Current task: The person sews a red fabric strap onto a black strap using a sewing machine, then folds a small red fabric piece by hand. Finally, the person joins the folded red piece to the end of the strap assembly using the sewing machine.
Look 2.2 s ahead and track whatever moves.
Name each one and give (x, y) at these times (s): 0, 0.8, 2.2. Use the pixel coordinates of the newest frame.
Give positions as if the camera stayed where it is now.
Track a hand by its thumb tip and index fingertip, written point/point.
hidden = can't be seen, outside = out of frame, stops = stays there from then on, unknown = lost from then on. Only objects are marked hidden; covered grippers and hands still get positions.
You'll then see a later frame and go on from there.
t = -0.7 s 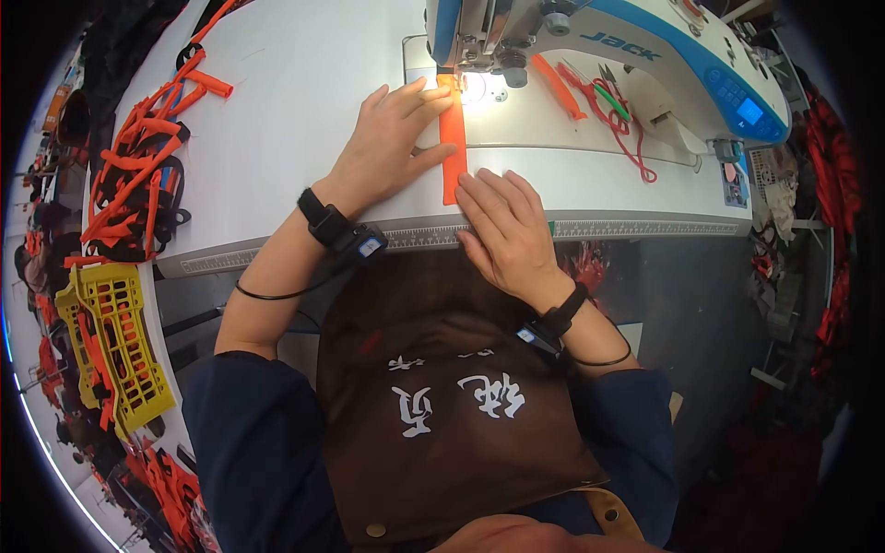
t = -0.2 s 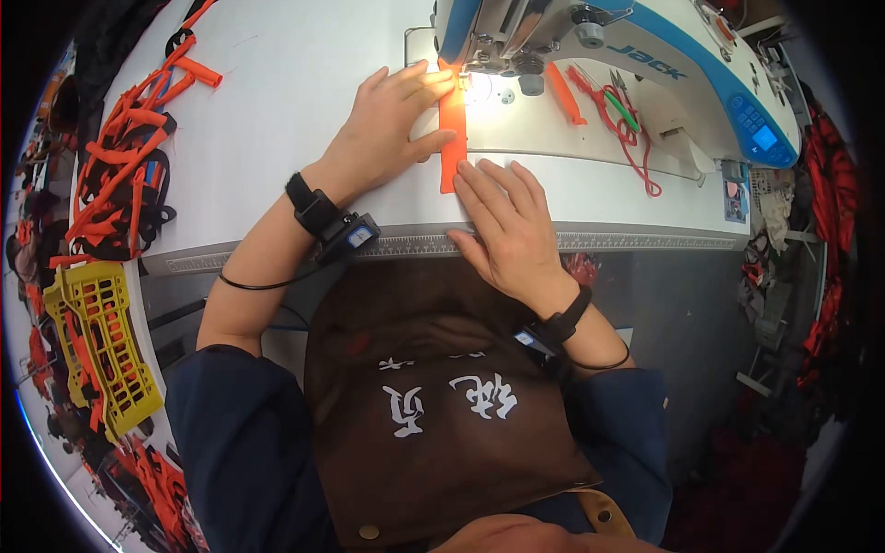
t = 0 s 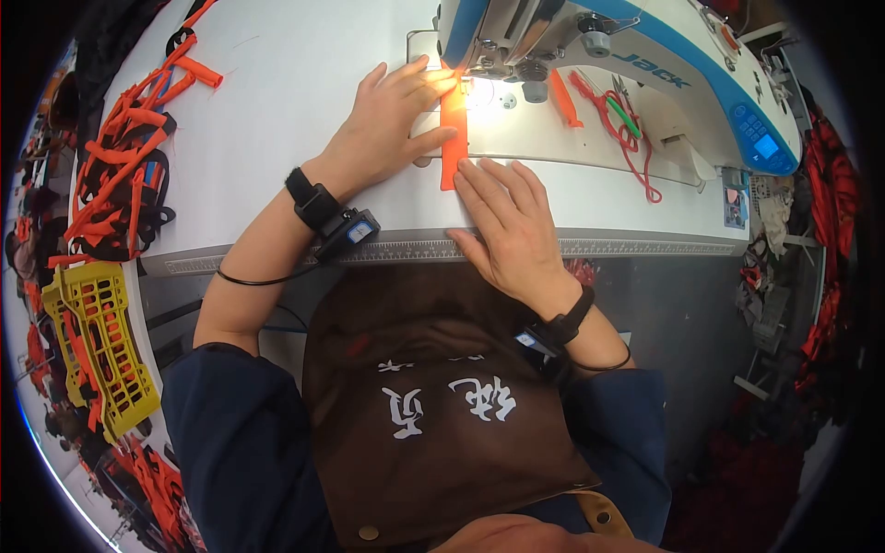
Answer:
red fabric strap: (454, 123) (453, 96) (451, 83)
left hand: (449, 131)/(452, 80) (451, 100)/(446, 61) (444, 161)/(458, 117)
right hand: (454, 234)/(463, 178) (451, 196)/(461, 142) (467, 160)/(469, 122)

